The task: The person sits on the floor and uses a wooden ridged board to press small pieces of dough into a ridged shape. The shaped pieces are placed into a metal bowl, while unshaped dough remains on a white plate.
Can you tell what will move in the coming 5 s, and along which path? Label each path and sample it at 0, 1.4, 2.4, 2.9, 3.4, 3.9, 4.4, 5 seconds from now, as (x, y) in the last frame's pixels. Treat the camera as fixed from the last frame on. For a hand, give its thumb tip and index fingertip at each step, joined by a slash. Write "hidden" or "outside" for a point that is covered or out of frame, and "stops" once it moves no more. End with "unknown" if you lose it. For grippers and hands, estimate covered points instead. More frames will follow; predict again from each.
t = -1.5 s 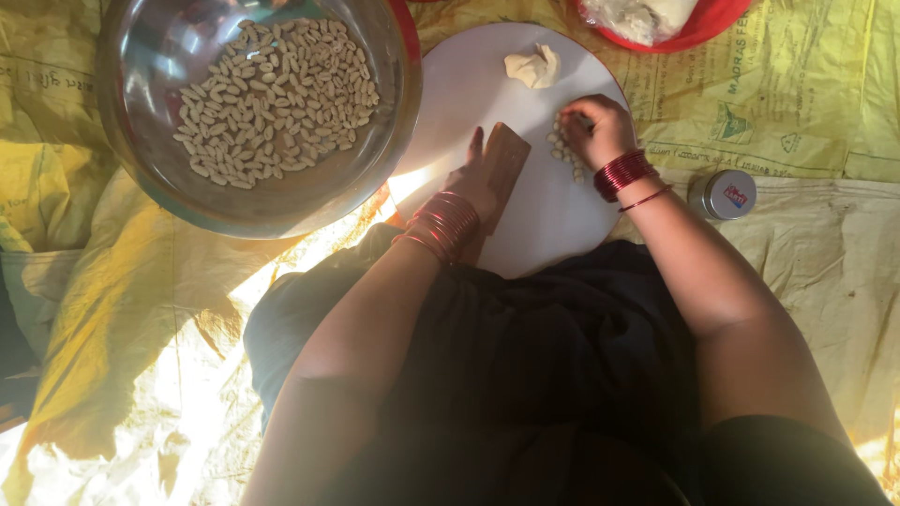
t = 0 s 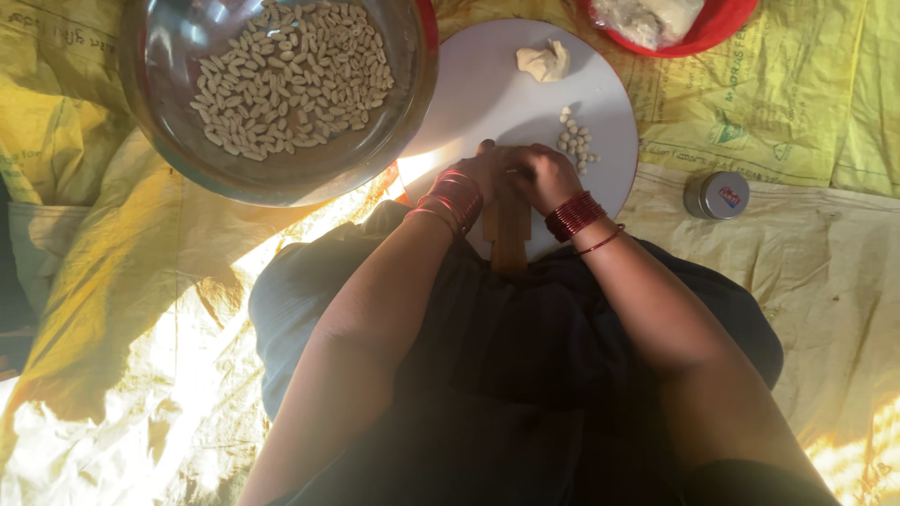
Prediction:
wooden ridged board: (508, 214) (506, 196) (501, 192) (502, 196) stops
small dough piece: hidden hidden (495, 149) (496, 126) stops
left hand: (497, 194)/(499, 150) (512, 186)/(465, 139) (493, 136)/(470, 132) (499, 142)/(474, 135) (503, 152)/(485, 141) (502, 151)/(487, 141) (504, 147)/(485, 140) (495, 173)/(481, 138)
right hand: (512, 176)/(510, 160) (490, 239)/(535, 168) (487, 235)/(534, 168) (495, 224)/(535, 182) (575, 171)/(586, 169) (554, 166)/(551, 165) (503, 179)/(506, 163) (497, 232)/(533, 166)

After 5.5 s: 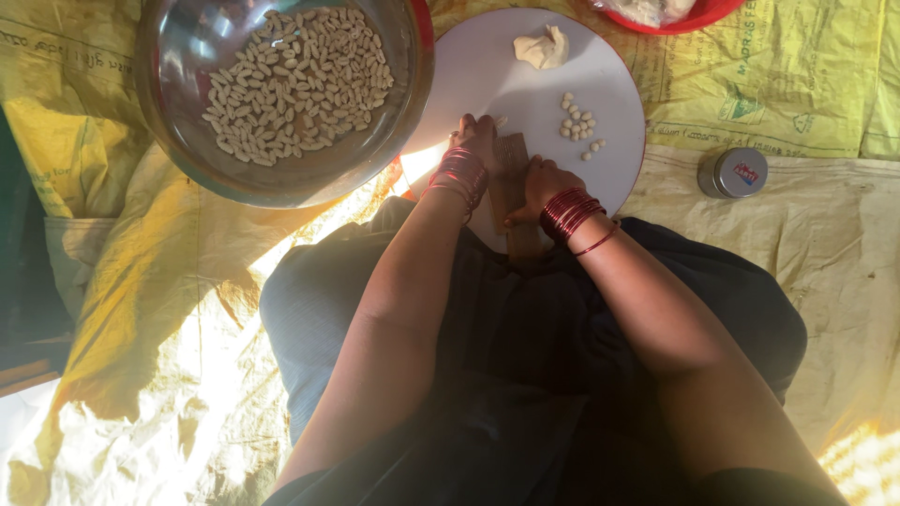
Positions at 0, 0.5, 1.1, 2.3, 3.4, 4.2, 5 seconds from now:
small dough piece: hidden (503, 157) (501, 133) (509, 119) stops
small dough piece: hidden hidden hidden (509, 177) (500, 148) hidden (504, 80)
left hand: (502, 166)/(488, 129) (505, 136)/(485, 130) (491, 119)/(480, 126) (514, 166)/(483, 137) (502, 129)/(484, 126) (497, 101)/(500, 127) (493, 108)/(485, 130)
right hand: (507, 226)/(542, 153) (509, 229)/(541, 157) (512, 228)/(539, 164) (511, 225)/(542, 170) (508, 233)/(543, 158) (510, 234)/(545, 159) (568, 153)/(565, 138)

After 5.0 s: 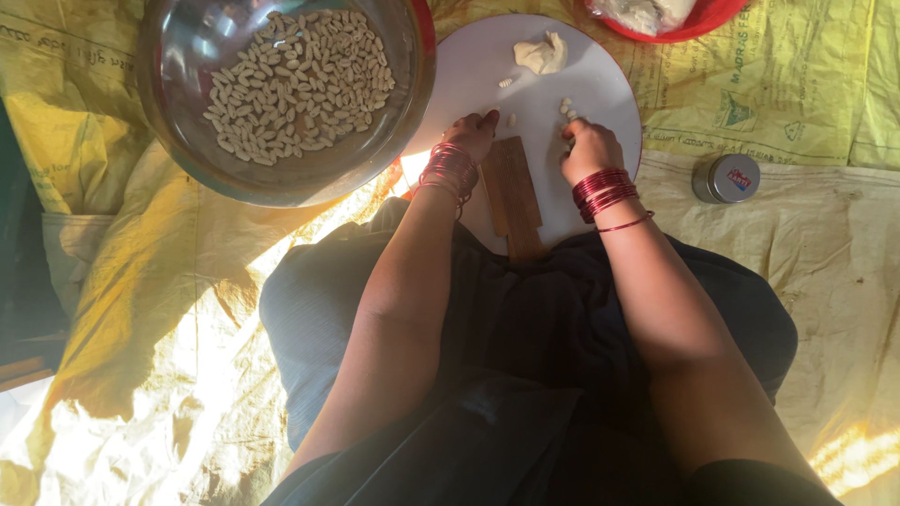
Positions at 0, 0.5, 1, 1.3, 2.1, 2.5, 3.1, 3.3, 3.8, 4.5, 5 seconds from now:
small dough piece: hidden hidden hidden hidden (503, 154) (499, 144) (492, 128) (492, 128) (492, 128) hidden hidden
left hand: (493, 111)/(484, 133) (493, 139)/(485, 131) (499, 165)/(491, 138) (504, 176)/(489, 138) (505, 147)/(486, 134) (492, 123)/(478, 128) (491, 147)/(485, 138) (499, 151)/(484, 140) (501, 151)/(485, 137) (503, 178)/(486, 138) (507, 159)/(484, 137)
right hand: (567, 157)/(564, 142) (502, 184)/(503, 159) (512, 227)/(533, 150) (512, 225)/(535, 145) (514, 226)/(539, 147) (514, 226)/(538, 146) (561, 162)/(562, 152) (564, 155)/(562, 146) (522, 160)/(530, 153) (510, 218)/(537, 174) (508, 217)/(537, 180)

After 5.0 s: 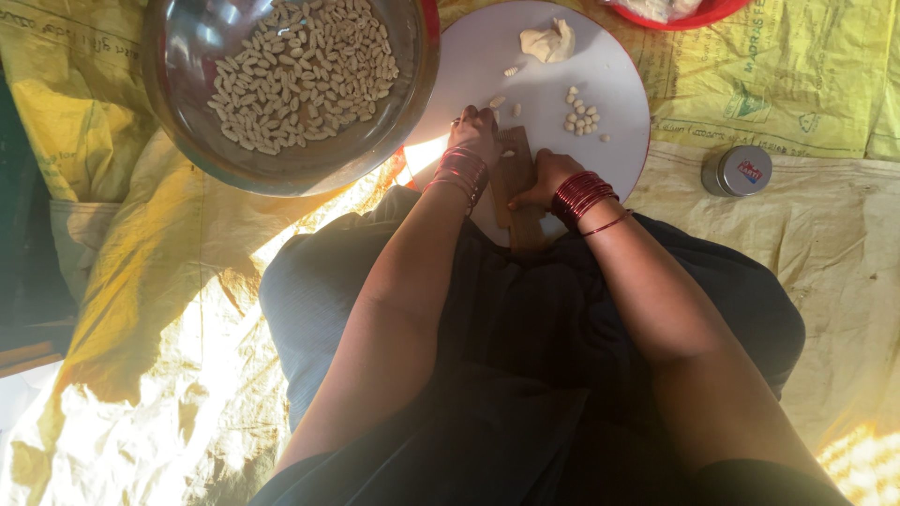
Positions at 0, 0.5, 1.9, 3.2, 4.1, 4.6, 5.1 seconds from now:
small dough piece: (508, 153) (510, 146) (520, 88) stops
left hand: (512, 151)/(490, 127) (508, 142)/(488, 127) (502, 139)/(508, 125) (507, 153)/(495, 125) (502, 126)/(492, 124) (505, 137)/(489, 126) (505, 138)/(491, 127)
right hand: (512, 210)/(543, 172) (511, 211)/(542, 179) (523, 152)/(531, 143) (510, 202)/(534, 161) (510, 202)/(535, 168) (574, 145)/(590, 129) (565, 153)/(565, 149)

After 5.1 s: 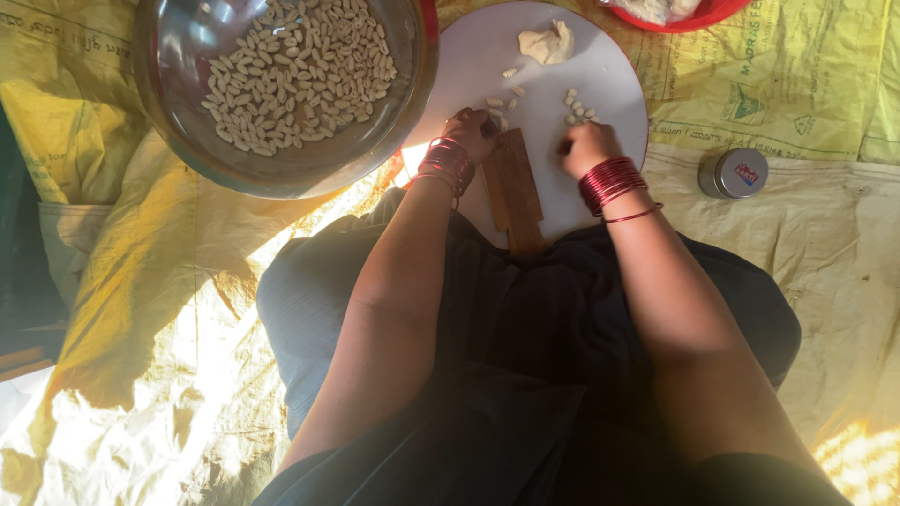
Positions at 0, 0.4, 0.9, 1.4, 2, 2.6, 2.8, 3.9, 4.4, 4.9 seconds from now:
small dough piece: hidden hidden hidden (505, 151) (500, 124) hidden hidden hidden hidden hidden
left hand: (502, 140)/(488, 128) (508, 138)/(489, 124) (507, 167)/(491, 127) (506, 143)/(490, 124) (498, 114)/(488, 116) (501, 110)/(495, 109) (500, 107)/(489, 113) (502, 142)/(489, 128) (495, 137)/(488, 124) (513, 162)/(489, 124)
right hand: (563, 155)/(563, 151) (510, 180)/(519, 145) (513, 214)/(541, 168) (513, 213)/(540, 175) (513, 214)/(540, 177) (512, 215)/(539, 178) (510, 215)/(539, 175) (575, 131)/(571, 128) (509, 163)/(515, 147) (514, 216)/(535, 161)

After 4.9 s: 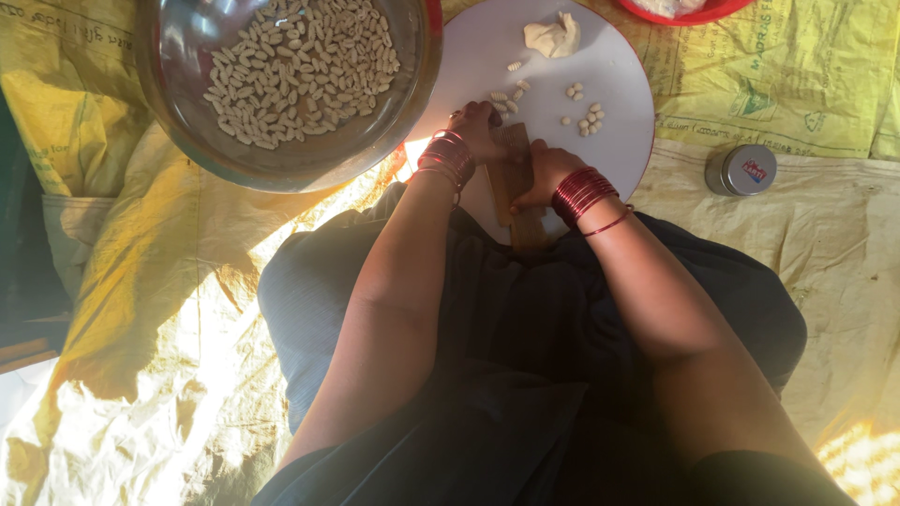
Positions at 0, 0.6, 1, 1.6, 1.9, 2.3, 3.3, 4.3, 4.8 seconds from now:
small dough piece: hidden hidden (507, 140) (487, 95) (477, 72) stops
small dough piece: (565, 121) (565, 121) (565, 121) (565, 121) (565, 121) (565, 121) (565, 121) (508, 161) hidden
left hand: (516, 159)/(493, 121) (502, 146)/(498, 123) (506, 126)/(496, 117) (488, 96)/(485, 113) (480, 100)/(488, 108) (490, 103)/(480, 116) (504, 130)/(494, 123) (505, 151)/(497, 122) (508, 137)/(493, 121)
right hand: (517, 213)/(538, 158) (516, 213)/(539, 157) (515, 214)/(537, 159) (514, 214)/(535, 157) (515, 212)/(536, 158) (567, 139)/(552, 123) (511, 186)/(525, 142) (518, 216)/(525, 158) (519, 219)/(531, 160)

